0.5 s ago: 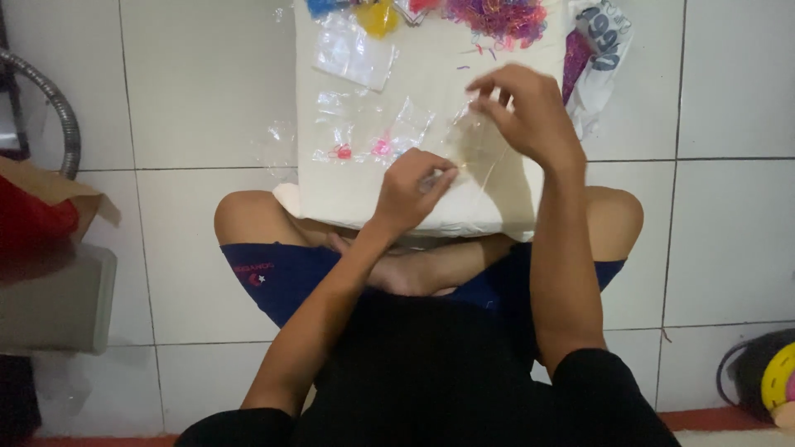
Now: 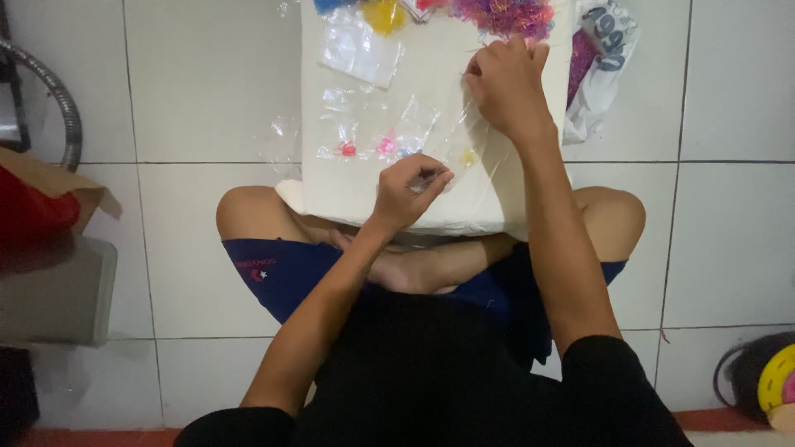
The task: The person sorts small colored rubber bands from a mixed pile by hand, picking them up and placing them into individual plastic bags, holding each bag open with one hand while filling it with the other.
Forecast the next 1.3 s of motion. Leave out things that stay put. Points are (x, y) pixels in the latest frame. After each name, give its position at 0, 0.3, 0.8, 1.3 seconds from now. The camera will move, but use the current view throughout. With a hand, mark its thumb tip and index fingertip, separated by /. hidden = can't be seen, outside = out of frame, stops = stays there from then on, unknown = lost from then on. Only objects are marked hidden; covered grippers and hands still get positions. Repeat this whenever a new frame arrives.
small purple rubber band: (467, 113) (465, 141) (463, 157) (456, 155)
right hand: (471, 74)/(476, 74) (475, 147)/(476, 142) (473, 155)/(467, 154) (467, 147)/(462, 154)

